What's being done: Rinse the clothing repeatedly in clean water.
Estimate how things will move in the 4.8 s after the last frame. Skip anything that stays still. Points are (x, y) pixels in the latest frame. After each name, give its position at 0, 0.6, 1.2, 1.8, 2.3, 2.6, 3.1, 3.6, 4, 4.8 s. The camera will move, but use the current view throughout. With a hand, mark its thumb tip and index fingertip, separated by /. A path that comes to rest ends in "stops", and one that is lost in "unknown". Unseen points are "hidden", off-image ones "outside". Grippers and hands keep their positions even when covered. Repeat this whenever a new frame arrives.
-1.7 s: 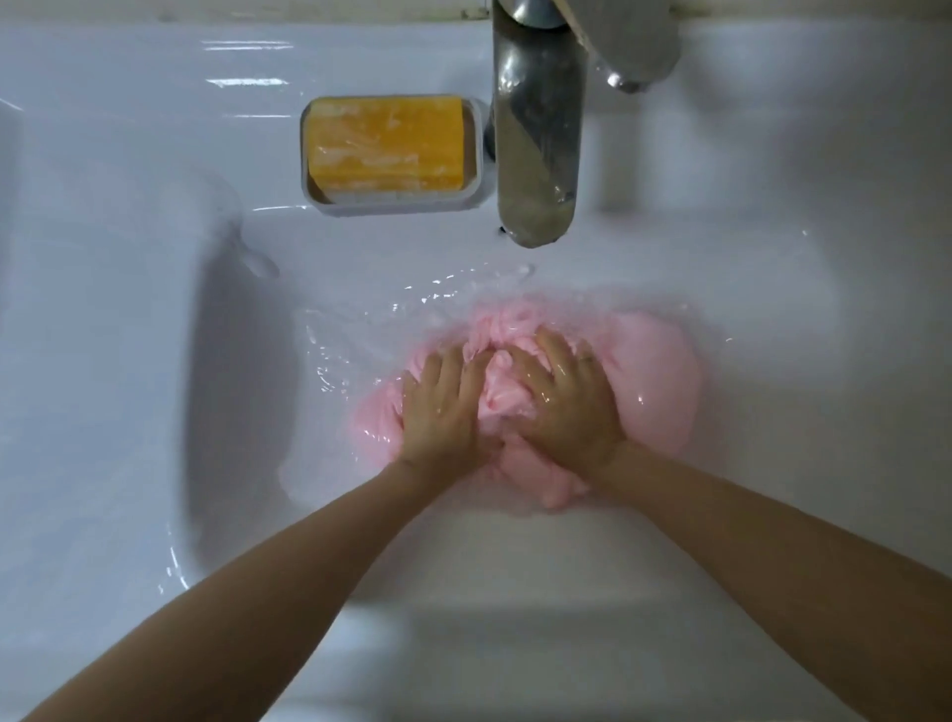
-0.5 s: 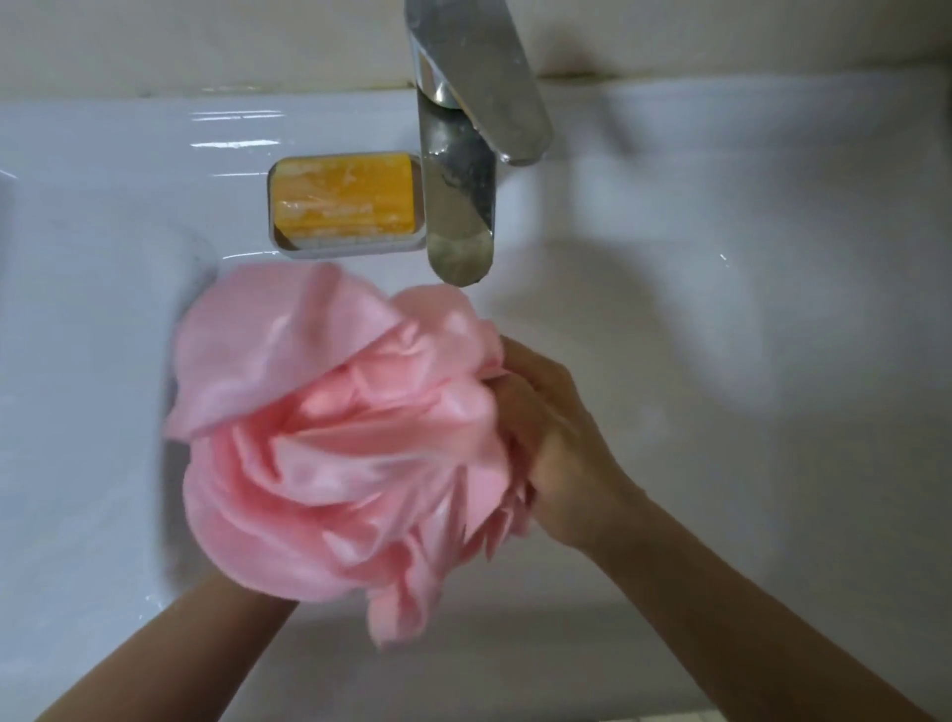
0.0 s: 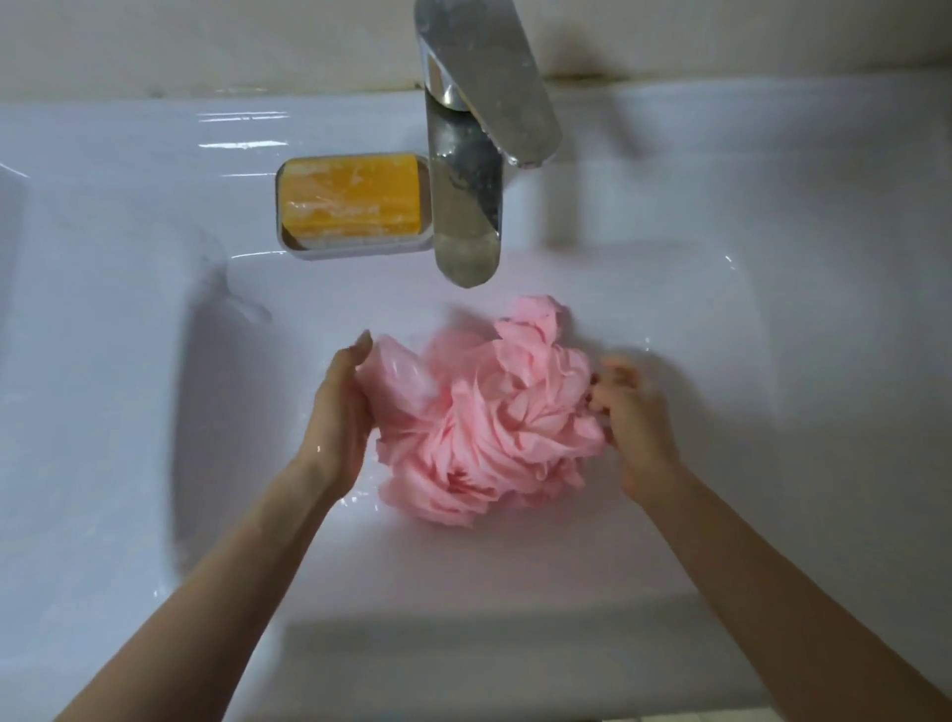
pink shirt with yellow lettering: (485, 417) (484, 421) (477, 412) (480, 417) (477, 404) (482, 440) (472, 413) (465, 409) (472, 414) (456, 431)
left hand: (375, 345)/(421, 366) (484, 411)/(450, 377) (452, 370)/(430, 322) (455, 401)/(442, 392) (468, 331)/(449, 359) (418, 430)/(430, 404) (474, 394)/(452, 396) (471, 359)/(464, 352) (477, 433)/(451, 379) (451, 370)/(446, 371)
right hand: (577, 383)/(585, 360) (470, 381)/(482, 361) (527, 337)/(531, 306) (466, 392)/(484, 367) (484, 325)/(493, 350) (492, 416)/(499, 397) (479, 390)/(488, 376) (483, 349)/(489, 363) (454, 416)/(469, 378) (482, 347)/(483, 380)

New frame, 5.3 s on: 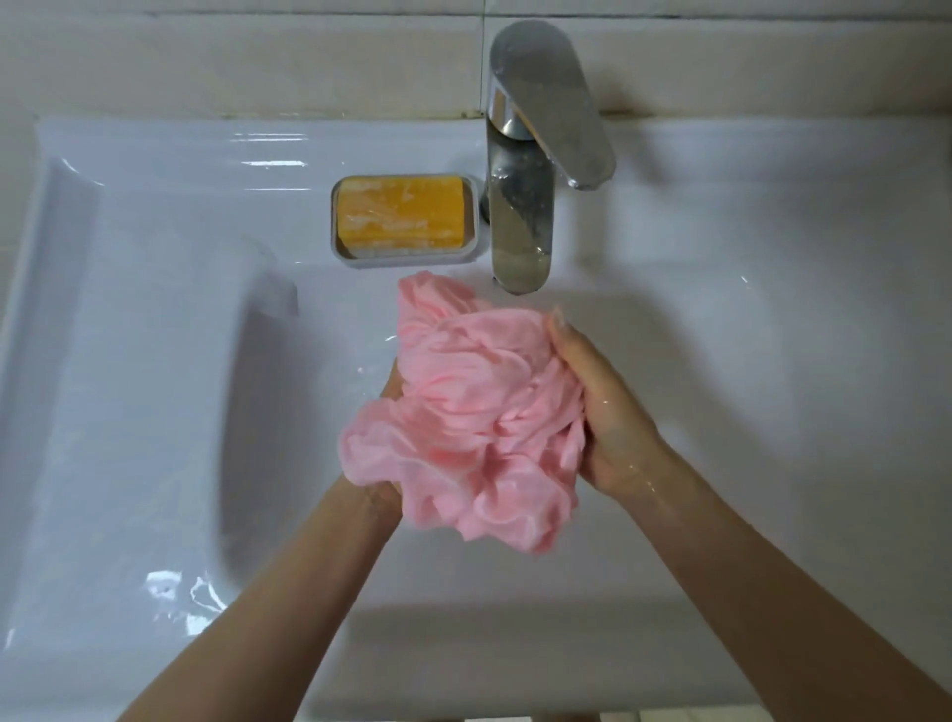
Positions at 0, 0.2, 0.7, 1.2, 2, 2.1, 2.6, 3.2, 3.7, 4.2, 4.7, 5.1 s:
pink shirt with yellow lettering: (473, 417) (501, 407) (492, 414) (494, 424) (500, 438) (507, 448) (489, 440) (493, 422) (495, 440) (482, 417) (498, 411) (502, 433)
left hand: (419, 357)/(452, 358) (424, 337)/(483, 338) (505, 436)/(473, 383) (478, 381)/(472, 403) (480, 495)/(467, 377) (498, 514)/(496, 417) (394, 380)/(414, 402) (513, 470)/(459, 388) (479, 397)/(473, 387) (430, 361)/(404, 343) (444, 383)/(416, 371) (506, 442)/(469, 398)
right hand: (535, 321)/(483, 335) (587, 354)/(571, 364) (513, 401)/(540, 349) (512, 377)/(516, 386) (546, 390)/(494, 340) (513, 419)/(471, 367) (585, 434)/(580, 408) (505, 427)/(517, 367) (486, 408)/(503, 421) (492, 381)/(512, 319) (548, 393)/(562, 374) (515, 444)/(526, 374)

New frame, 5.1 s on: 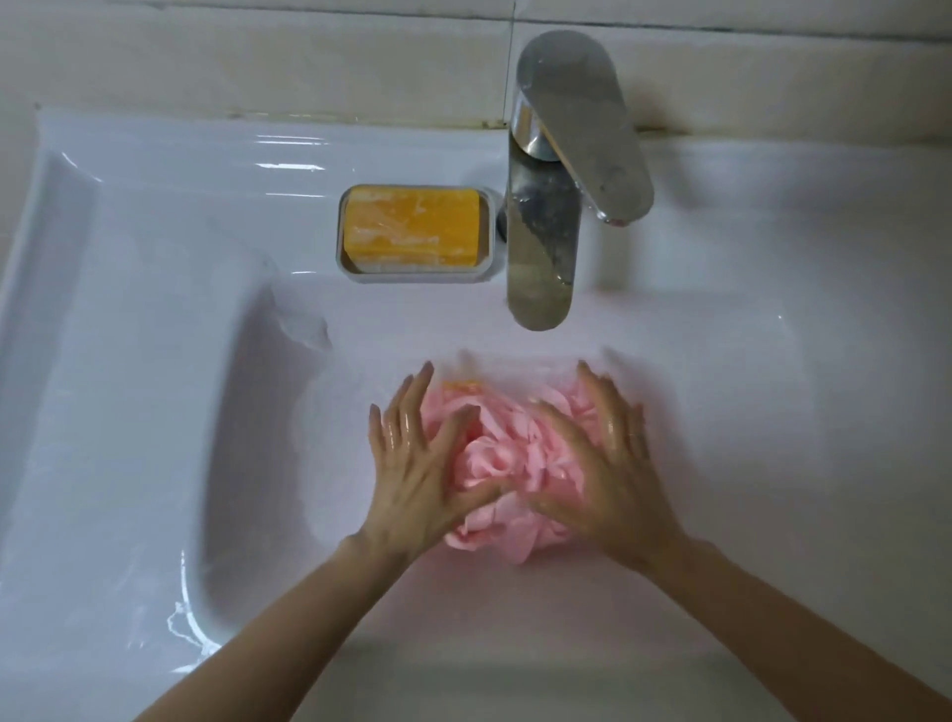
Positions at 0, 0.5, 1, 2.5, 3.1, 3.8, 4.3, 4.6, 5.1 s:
pink shirt with yellow lettering: (506, 464) (501, 443) (506, 444) (513, 485) (495, 488) (515, 510) (505, 472) (506, 437) (502, 479)
left hand: (509, 474)/(473, 423) (491, 456)/(459, 448) (490, 387)/(470, 395) (474, 448)/(445, 468) (514, 438)/(473, 426) (496, 477)/(478, 422) (498, 478)/(468, 416) (491, 392)/(466, 402) (517, 488)/(478, 404)
right hand: (519, 479)/(534, 402) (508, 423)/(516, 416) (518, 382)/(513, 390) (561, 445)/(557, 443) (508, 421)/(516, 403) (540, 451)/(545, 422) (488, 479)/(512, 419) (508, 387)/(527, 388) (487, 467)/(499, 409)

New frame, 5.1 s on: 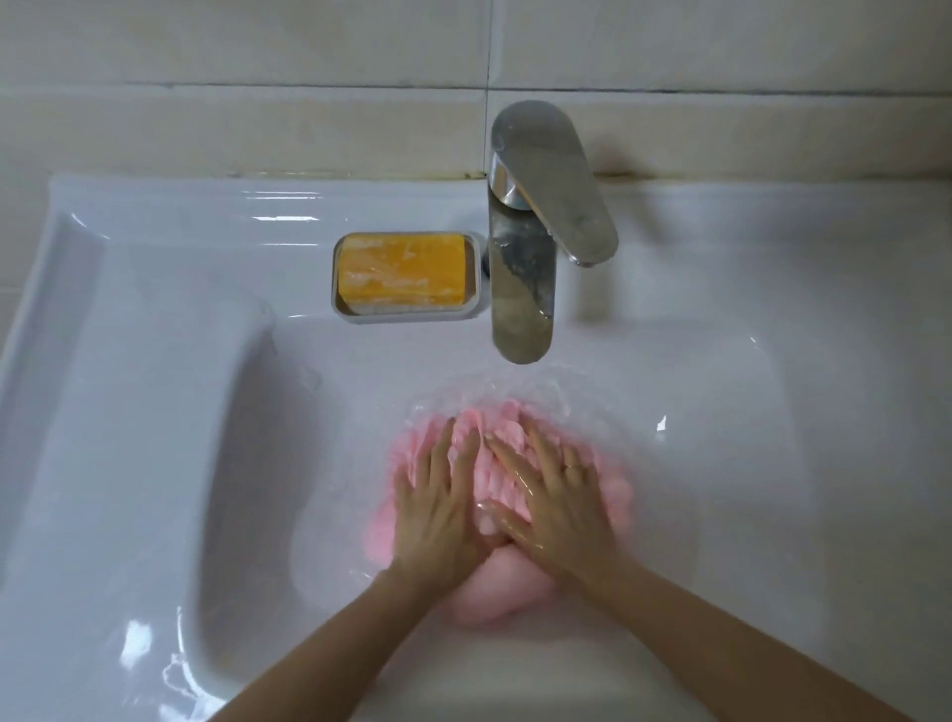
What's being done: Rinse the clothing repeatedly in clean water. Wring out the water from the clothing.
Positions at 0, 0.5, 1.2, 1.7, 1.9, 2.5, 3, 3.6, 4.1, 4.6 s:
pink shirt with yellow lettering: (498, 509) (488, 482) (500, 545) (515, 565) (527, 575) (509, 524) (552, 549) (516, 609) outside (553, 598)
left hand: (514, 518)/(472, 435) (495, 431)/(463, 427) (380, 550)/(345, 476) (406, 510)/(417, 520) (458, 496)/(477, 482) (278, 465)/(263, 432) (513, 555)/(500, 534) (484, 611)/(514, 550) (408, 569)/(379, 511) (194, 341)/(150, 254)
right hand: (483, 497)/(492, 439) (500, 407)/(509, 409) (614, 479)/(673, 523) (535, 568)/(548, 515) (462, 570)/(487, 532) (756, 494)/(753, 488) (930, 549)/(813, 442) (569, 585)/(600, 608) (817, 516)/outside outside

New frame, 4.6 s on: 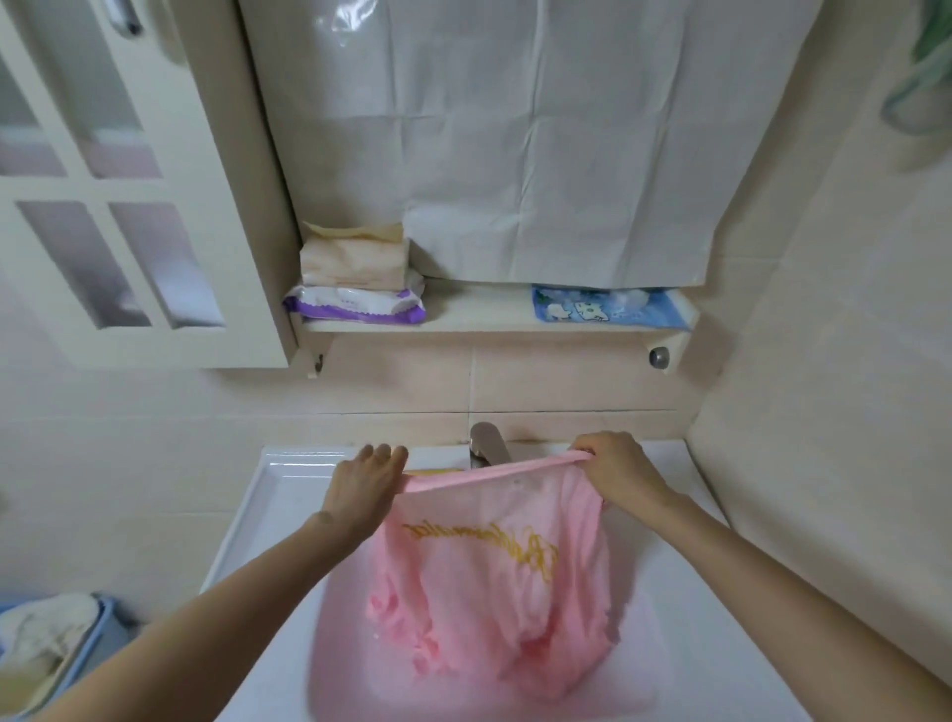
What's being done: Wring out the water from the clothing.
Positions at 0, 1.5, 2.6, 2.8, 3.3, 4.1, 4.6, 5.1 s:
pink shirt with yellow lettering: (494, 573) (479, 489) (503, 436) (474, 460) (503, 482) (493, 416) (504, 484) (510, 462)
left hand: (386, 497)/(390, 471) (477, 355)/(485, 353) (494, 465)/(496, 446) (475, 433)/(472, 407) (523, 402)/(489, 346) (474, 445)/(461, 423) (506, 423)/(519, 374) (546, 458)/(504, 387)
right hand: (592, 469)/(578, 477) (618, 384)/(570, 321) (604, 268)/(590, 228) (628, 404)/(623, 362) (513, 407)/(499, 375) (587, 348)/(561, 311) (492, 461)/(512, 348) (525, 393)/(516, 378)

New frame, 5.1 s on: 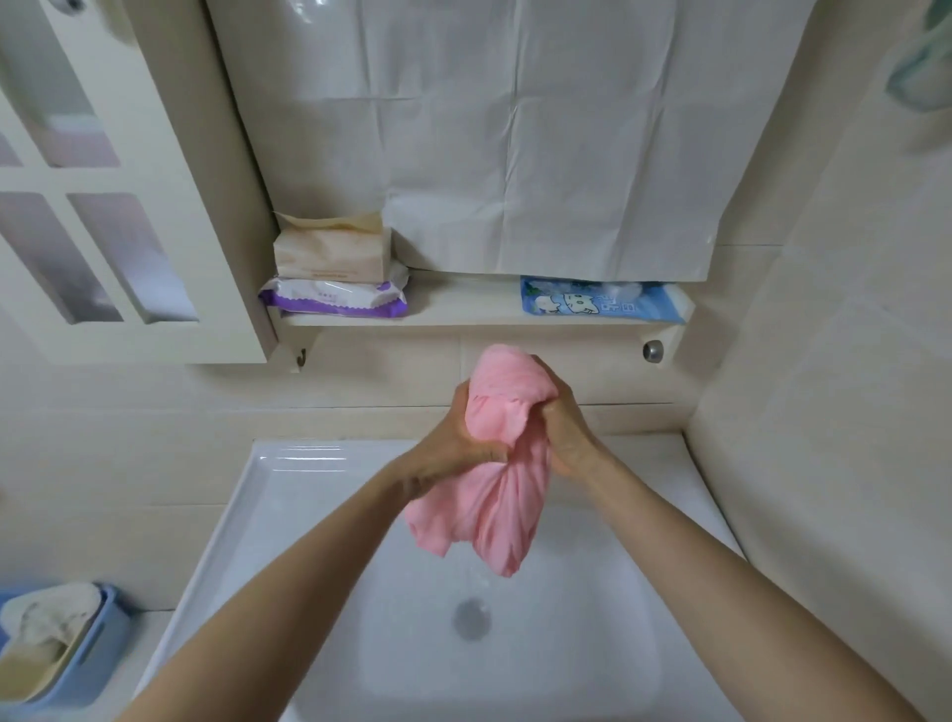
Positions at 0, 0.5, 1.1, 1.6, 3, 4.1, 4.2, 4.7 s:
pink shirt with yellow lettering: (491, 462) (483, 461) (489, 467) (477, 479) (483, 473) (484, 476) (480, 476) (468, 478)
left hand: (524, 459)/(488, 383) (523, 448)/(505, 408) (521, 460)/(524, 430) (519, 441)/(503, 448) (511, 435)/(512, 413) (504, 417)/(489, 424) (496, 413)/(485, 419) (491, 417)/(480, 417)
right hand: (507, 390)/(498, 374) (518, 412)/(491, 353) (450, 397)/(472, 366) (441, 397)/(481, 373) (450, 398)/(450, 321) (465, 361)/(470, 383) (469, 363)/(475, 386) (486, 358)/(484, 382)

